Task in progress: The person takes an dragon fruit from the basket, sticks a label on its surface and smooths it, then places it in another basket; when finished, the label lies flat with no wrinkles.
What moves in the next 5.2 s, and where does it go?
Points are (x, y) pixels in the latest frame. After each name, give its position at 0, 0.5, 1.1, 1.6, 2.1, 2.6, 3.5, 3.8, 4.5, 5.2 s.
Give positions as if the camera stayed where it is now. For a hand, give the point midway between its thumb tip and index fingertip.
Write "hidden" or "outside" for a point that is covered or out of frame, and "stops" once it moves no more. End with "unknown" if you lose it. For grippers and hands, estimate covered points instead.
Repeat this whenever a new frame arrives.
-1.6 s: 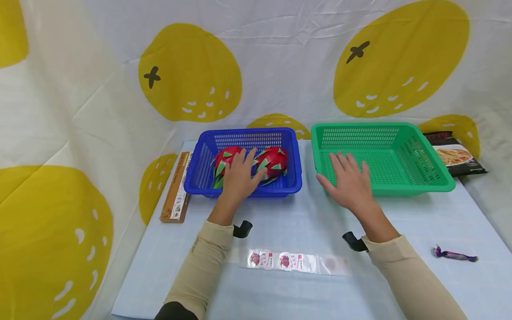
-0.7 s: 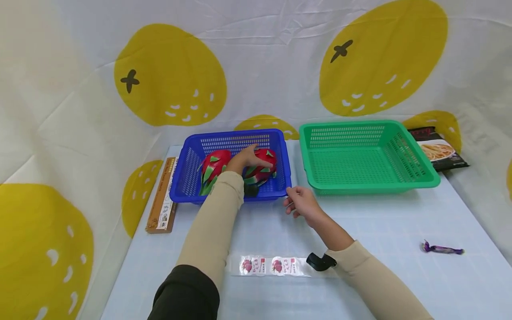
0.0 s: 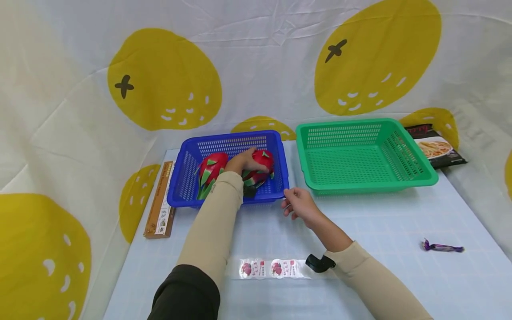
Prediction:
red dragon fruit: (259, 166) (257, 165) (257, 146) (269, 153) (287, 183) (302, 212) (294, 225) (293, 226) (287, 220) (285, 218)
left hand: (261, 159) (260, 156) (260, 137) (274, 146) (295, 179) (309, 212) (300, 223) (299, 224) (289, 218) (276, 216)
right hand: (284, 196) (284, 196) (285, 196) (290, 237) (301, 271) (302, 278) stops

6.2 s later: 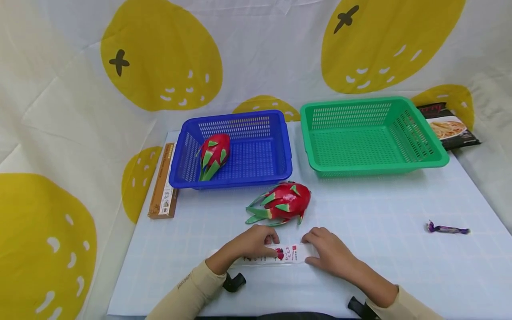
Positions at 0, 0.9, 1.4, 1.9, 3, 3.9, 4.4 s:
white and red fruit label: (286, 254) (279, 248) (277, 248) (282, 246) (304, 242) (309, 209) (315, 217)
translucent label backing strip: (276, 255) (275, 251) (274, 252) (274, 253) (274, 249) (292, 244) (292, 244)
left hand: (277, 253) (280, 256) (283, 257) (284, 257) (267, 254) (302, 220) (305, 223)
right hand: (303, 256) (284, 258) (285, 260) (287, 259) (315, 249) (317, 215) (319, 217)

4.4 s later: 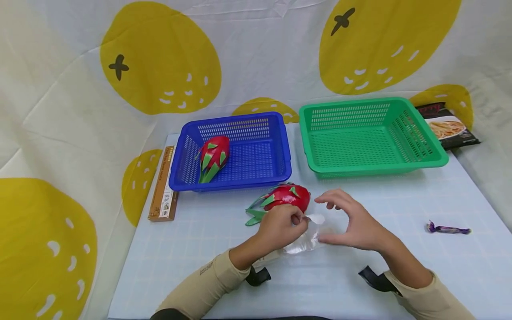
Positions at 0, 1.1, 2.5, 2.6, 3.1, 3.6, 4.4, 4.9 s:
white and red fruit label: (314, 219) (309, 198) stops
left hand: (304, 224) (300, 210) (301, 208) (301, 207) (303, 202) (304, 204) (301, 201) (299, 202)
right hand: (318, 218) (310, 189) (307, 188) (307, 189) (305, 188) (302, 186) (304, 201) (304, 200)

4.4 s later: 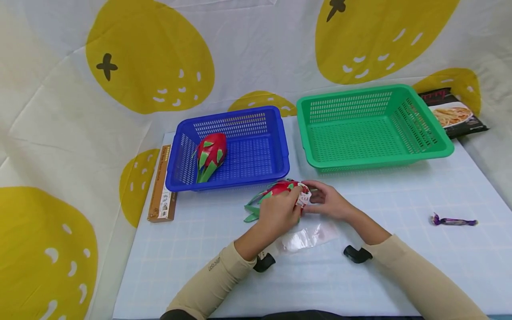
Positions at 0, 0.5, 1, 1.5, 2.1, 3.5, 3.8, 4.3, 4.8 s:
red dragon fruit: (282, 193) (282, 193) (284, 199) (314, 211) (370, 136) (329, 137) (327, 140) (327, 141) (331, 143)
white and red fruit label: (304, 196) (303, 197) (300, 198) hidden hidden (329, 153) (328, 156) (334, 155) (337, 155)
left hand: (300, 199) (298, 199) (276, 193) (286, 193) (310, 168) (315, 157) (315, 158) (316, 158) (288, 171)
right hand: (303, 197) (304, 196) (285, 199) (319, 212) (379, 133) (335, 137) (334, 140) (328, 142) (302, 144)

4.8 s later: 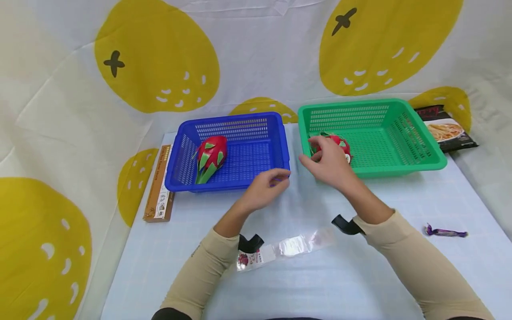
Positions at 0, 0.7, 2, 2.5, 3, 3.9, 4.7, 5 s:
red dragon fruit: (211, 156) (213, 154) (215, 130) (255, 138) (289, 214) (287, 216) (283, 215) (283, 215)
left hand: (290, 176) (209, 133) (218, 119) (265, 134) (299, 215) (297, 217) (270, 215) (246, 255)
right hand: (305, 149) (284, 175) (285, 179) (295, 220) (311, 255) stops

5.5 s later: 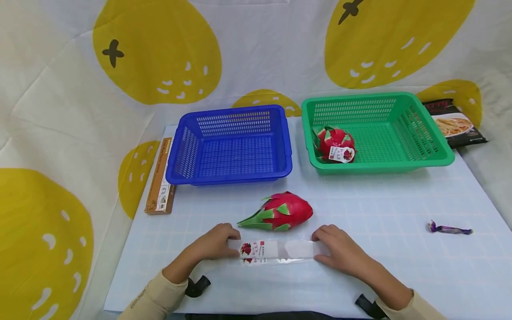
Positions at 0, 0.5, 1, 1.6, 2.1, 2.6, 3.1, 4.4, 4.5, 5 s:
white and red fruit label: (253, 249) (268, 244) (273, 239) (274, 241) (277, 244) (283, 246) (290, 249) (291, 208) (293, 210) (303, 217)
translucent label backing strip: (277, 250) (278, 248) (269, 238) (270, 240) (271, 243) (268, 245) (265, 251) (285, 251) stops
left hand: (238, 254) (256, 251) (271, 252) (274, 254) (274, 254) (260, 254) (240, 257) (284, 223) (286, 226) (295, 230)
right hand: (314, 253) (295, 244) (273, 256) (276, 258) (279, 255) (290, 251) (298, 253) (306, 203) (304, 202) (306, 208)

